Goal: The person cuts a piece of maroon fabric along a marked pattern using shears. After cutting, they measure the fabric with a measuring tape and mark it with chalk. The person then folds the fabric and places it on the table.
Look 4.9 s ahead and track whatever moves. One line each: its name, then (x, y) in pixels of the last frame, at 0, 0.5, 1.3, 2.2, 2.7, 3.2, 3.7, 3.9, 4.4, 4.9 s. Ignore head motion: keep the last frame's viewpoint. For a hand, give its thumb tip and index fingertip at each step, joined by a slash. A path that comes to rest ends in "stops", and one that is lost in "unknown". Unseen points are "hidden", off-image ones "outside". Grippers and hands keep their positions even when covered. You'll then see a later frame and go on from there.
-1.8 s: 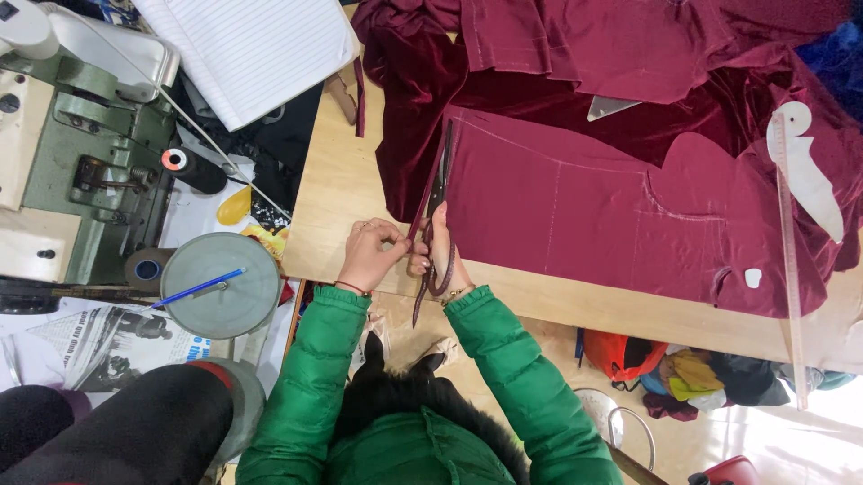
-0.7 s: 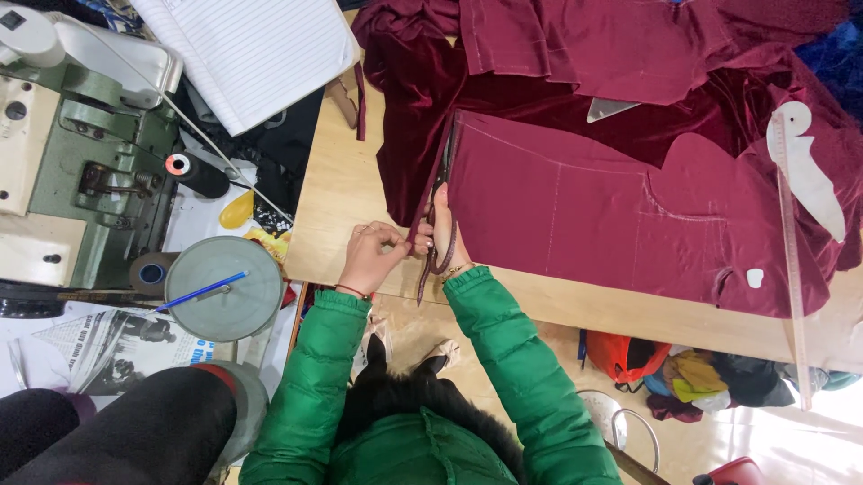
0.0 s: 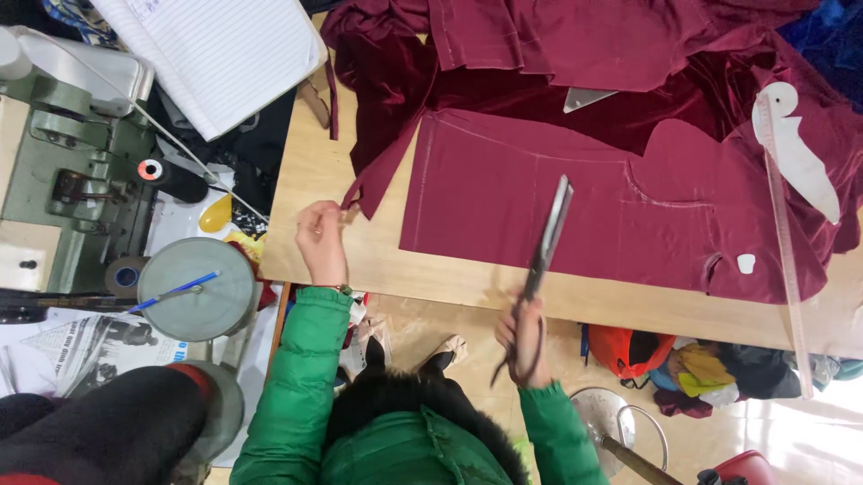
tailor's shears: (535, 280) (629, 350) (752, 298) outside (858, 255) (841, 259) stops
maroon fabric panel with chalk outline: (556, 205) (573, 212) (563, 218) (543, 226) stops
maroon cut bodice panel: (566, 38) (566, 38) (566, 38) (566, 38) (566, 38) (554, 2) (555, 8) outside (586, 141) (540, 228)
left hand: (334, 209)/(336, 207) (506, 256)/(492, 221) (529, 264)/(514, 232) (544, 265)/(522, 245) (475, 158)/(457, 136) (453, 10)/(424, 3) (462, 3)/(448, 8) outside (422, 88)/(429, 68) (388, 216)/(385, 200)
right hand: (540, 294)/(510, 296) (625, 365)/(600, 354) (735, 310)/(727, 303) (840, 261)/outside (860, 205)/outside (674, 49)/(687, 46) (659, 45)/(675, 52) (686, 22)/(689, 27) (727, 198)/(749, 182) (652, 289)/(667, 275)

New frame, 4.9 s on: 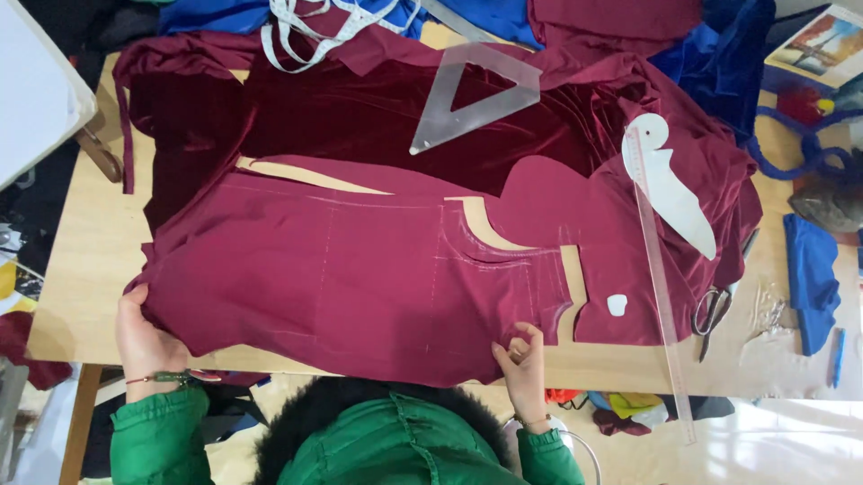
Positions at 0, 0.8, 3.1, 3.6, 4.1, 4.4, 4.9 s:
maroon cut bodice panel: (351, 290) (361, 302) (306, 270) (323, 279) (323, 276) (313, 268) (313, 268)
white measuring tape: (321, 30) (321, 30) (321, 30) (321, 30) (321, 30) (309, 13) (318, 26)
left hand: (151, 289)/(152, 270) (160, 319)/(162, 327) unknown
right hand: (496, 345)/(512, 329) (529, 302)/(548, 283) (478, 288)/(497, 276) (486, 291)/(506, 279) (496, 302)/(512, 286) (500, 300)/(514, 283) (465, 265)/(479, 242)

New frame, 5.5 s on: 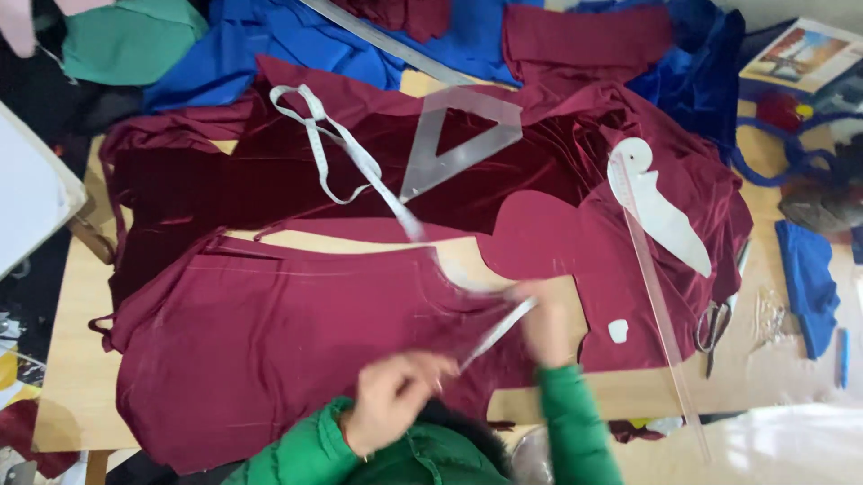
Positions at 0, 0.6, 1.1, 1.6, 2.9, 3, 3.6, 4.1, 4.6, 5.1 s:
white measuring tape: (391, 205) (581, 246) (584, 259) (604, 295) stops
left hand: (432, 373)/(435, 385) (447, 288)/(453, 297) (422, 307)/(422, 323) (415, 294)/(409, 278) (415, 283)/(396, 271) (415, 282)/(396, 270) (416, 282)/(397, 270) (418, 280)/(397, 271) (418, 282)/(398, 271) (442, 303)/(437, 308)
right hand: (526, 294)/(514, 295) (773, 268)/(823, 209) (457, 332)/(452, 306) (543, 339)/(542, 342) (421, 296)/(420, 299) (421, 295)/(421, 297) (421, 293)/(422, 295) (444, 323)/(445, 321) stops

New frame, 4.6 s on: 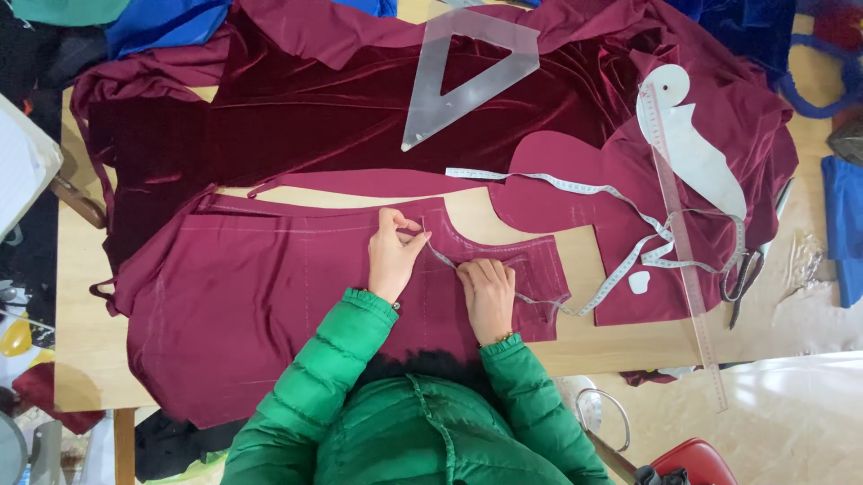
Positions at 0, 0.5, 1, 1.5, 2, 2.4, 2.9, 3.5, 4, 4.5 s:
left hand: (427, 236)/(404, 226) (453, 257)/(448, 263) (451, 256)/(446, 263) (451, 257)/(448, 265) (467, 262)/(464, 271) (466, 270)/(466, 276) stops
right hand: (460, 272)/(459, 273) (461, 275)/(461, 273) (482, 278)/(487, 275) (483, 272)/(484, 270) (486, 274)/(488, 269) (535, 267)/(538, 269) (539, 259)/(539, 261) stops

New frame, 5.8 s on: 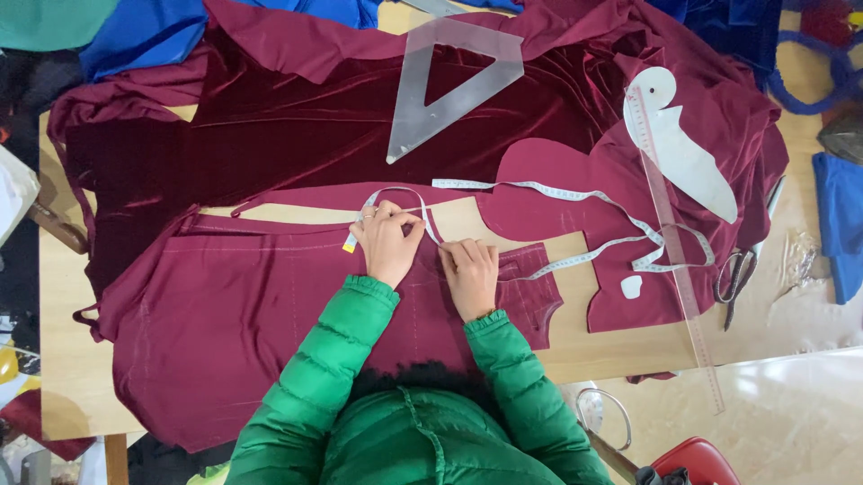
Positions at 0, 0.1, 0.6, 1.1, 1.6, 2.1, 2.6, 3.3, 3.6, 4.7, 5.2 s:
left hand: (422, 223)/(418, 228) (421, 223)/(418, 229) (419, 222)/(416, 227) (421, 223)/(417, 227) (416, 223)/(411, 225) (440, 217)/(439, 221) (447, 216)/(444, 221) (469, 243)/(463, 248) (475, 241)/(466, 247) (487, 251)/(484, 254) (492, 254)/(491, 259)
right hand: (442, 250)/(442, 250) (442, 250)/(442, 250) (440, 249)/(440, 250) (439, 247)/(439, 248) (441, 246)/(440, 247) (441, 249)/(442, 248) (466, 262)/(470, 262) (468, 260)/(472, 263) (478, 266)/(485, 264) (499, 259)/(500, 260) (505, 263)/(509, 251)

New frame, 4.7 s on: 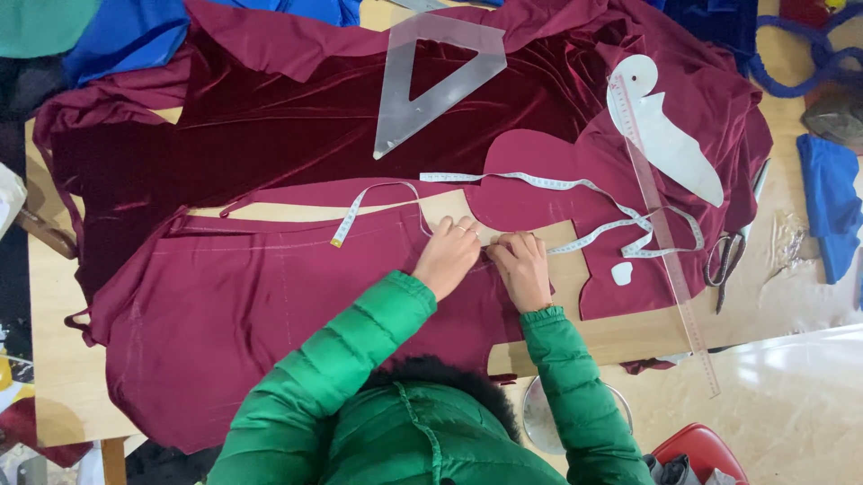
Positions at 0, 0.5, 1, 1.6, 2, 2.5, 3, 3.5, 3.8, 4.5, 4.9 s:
maroon fabric panel with chalk outline: (361, 220) (361, 220) (361, 220) (361, 220) (361, 220) (361, 220) (361, 220) (342, 285) (371, 290) outside outside
maroon cut bodice panel: (307, 317) (307, 317) (307, 317) (307, 317) (307, 317) (307, 317) (330, 320) (325, 335) (337, 325) outside outside
white measuring tape: (595, 233) (598, 232) (601, 231) (600, 227) (605, 227) (609, 237) (567, 233) stops
left hand: (477, 243)/(474, 246) (482, 246)/(481, 252) (476, 251)/(478, 256) (469, 246)/(469, 255) (476, 251)/(477, 258) (481, 261)/(479, 253) (223, 335)/(158, 337) (225, 358)/(211, 365) (158, 373)/(172, 331) outside (355, 243)/(353, 196)
right hand: (489, 251)/(491, 252) (495, 254)/(498, 242) (541, 244)/(543, 245) (541, 244)/(541, 241) (540, 246)/(541, 243) (544, 250)/(541, 248) (521, 301)/(559, 274) (427, 336)/(442, 289) (463, 298)/(465, 265) outside (486, 229)/(496, 214)

